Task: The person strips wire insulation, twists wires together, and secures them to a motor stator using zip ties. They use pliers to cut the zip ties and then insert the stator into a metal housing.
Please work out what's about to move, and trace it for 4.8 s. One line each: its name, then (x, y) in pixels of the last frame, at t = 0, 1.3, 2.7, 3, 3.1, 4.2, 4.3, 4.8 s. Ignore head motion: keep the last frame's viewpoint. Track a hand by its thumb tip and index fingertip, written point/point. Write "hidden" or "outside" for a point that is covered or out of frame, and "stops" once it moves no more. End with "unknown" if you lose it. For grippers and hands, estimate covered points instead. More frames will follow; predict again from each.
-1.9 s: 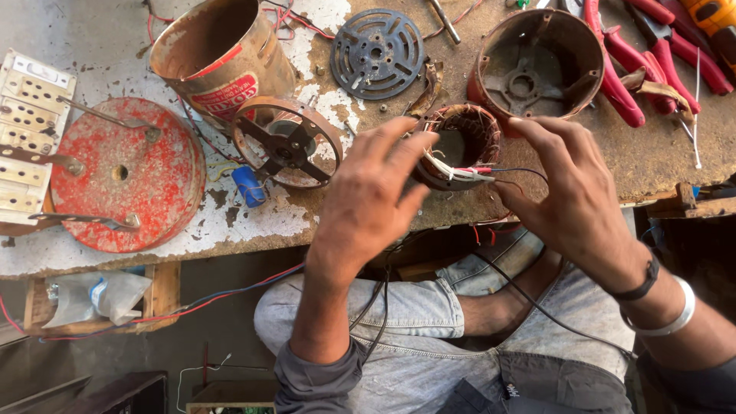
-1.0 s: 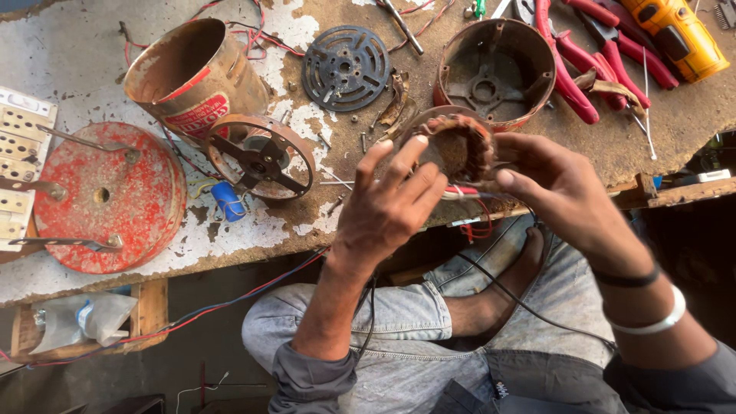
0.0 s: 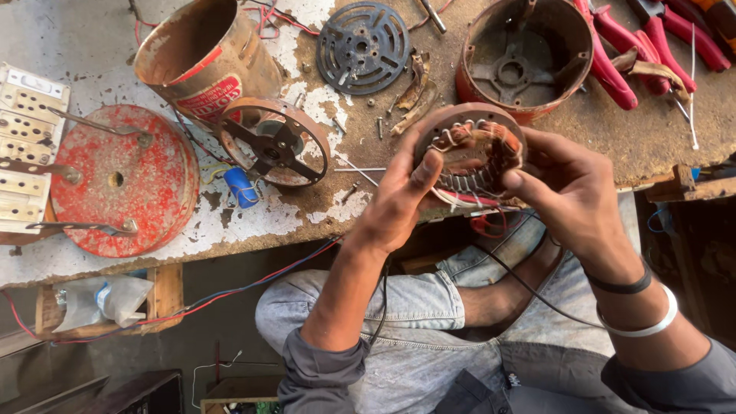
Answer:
copper-wound motor stator: (469, 153) (642, 266) (601, 256) (594, 265) (594, 265) (552, 145) (551, 144) (537, 148)
round red metal motor housing: (526, 60) (516, 54) (537, 141) (539, 149) (538, 148) (529, 147) stops
left hand: (440, 168)/(448, 107) (454, 45)/(450, 35) (474, 147)/(462, 141) (475, 147)/(463, 142) (475, 148)/(463, 143) (482, 146)/(472, 138) stops
right hand: (507, 180)/(512, 129) (681, 325)/(631, 213) (632, 304)/(593, 216) (622, 312)/(583, 222) (623, 312)/(583, 222) (559, 207)/(548, 88) (555, 200)/(546, 82) (549, 201)/(526, 91)

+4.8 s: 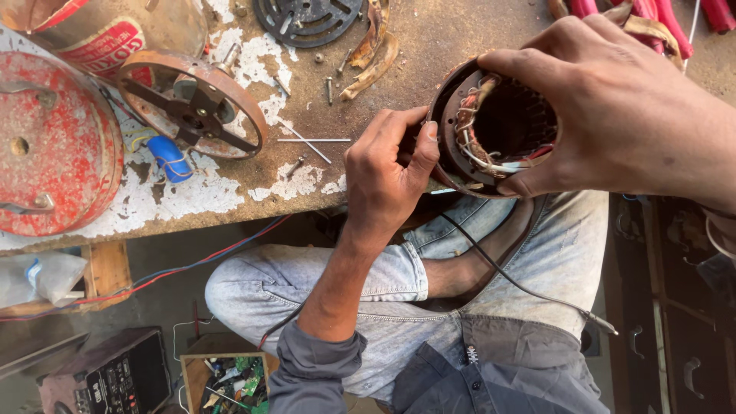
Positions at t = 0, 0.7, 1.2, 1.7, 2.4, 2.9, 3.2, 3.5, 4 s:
copper-wound motor stator: (504, 124) (507, 118) (498, 134) (491, 144) (495, 145) (495, 150) (500, 146) (520, 144) (527, 154)
round red metal motor housing: (485, 129) (502, 125) (489, 140) (490, 141) (501, 138) (500, 141) (502, 141) (513, 144) (505, 153)
left hand: (434, 125)/(426, 110) (438, 128)/(426, 98) (475, 199)/(434, 75) (464, 213)/(439, 87) (511, 211)/(498, 58) (520, 211)/(496, 66) (528, 223)/(464, 53) (443, 159)/(415, 97) (465, 195)/(444, 125)
right hand: (513, 187)/(496, 52) (591, 122)/(611, 36) (550, 194)/(572, 180) (604, 234)/(610, 149) (479, 222)/(569, 102) (484, 224)/(563, 109) (490, 223)/(567, 103) (566, 234)/(608, 87) (521, 221)/(518, 101)

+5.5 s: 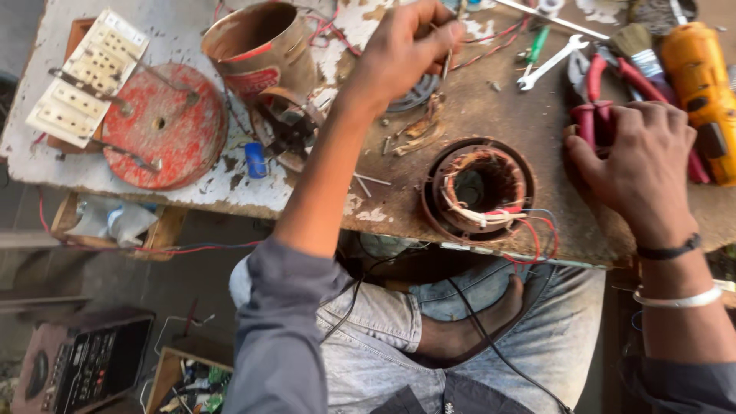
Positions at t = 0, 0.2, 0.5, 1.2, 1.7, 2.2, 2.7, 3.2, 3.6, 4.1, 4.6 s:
short steel rod: (452, 48) (462, 76) (448, 133) (475, 142) (483, 151) (476, 149) (472, 151) (466, 157) (455, 151) (502, 209) (505, 212)
red-handled combination pliers: (589, 106) (591, 106) (602, 114) (588, 111) (572, 108) (506, 138) (656, 99) (497, 140) (540, 117) (566, 186) (549, 201)
left hand: (455, 32)/(449, 42) (439, 128)/(449, 123) (442, 161)/(455, 148) (458, 166)/(467, 147) (463, 169)/(470, 150) (457, 169)/(463, 149) (457, 172)/(462, 152) (456, 172)/(463, 153) (450, 171)/(456, 154) (489, 221)/(494, 207) (491, 222)/(501, 208)
right hand: (573, 142)/(615, 122) (580, 140)/(625, 126) (602, 139)/(629, 126) (614, 139)/(632, 104) (577, 162)/(565, 107) (570, 179)/(526, 114) (593, 177)/(560, 109) (540, 185)/(466, 82) (591, 186)/(553, 84) (616, 244)/(574, 141) (615, 258)/(549, 168)

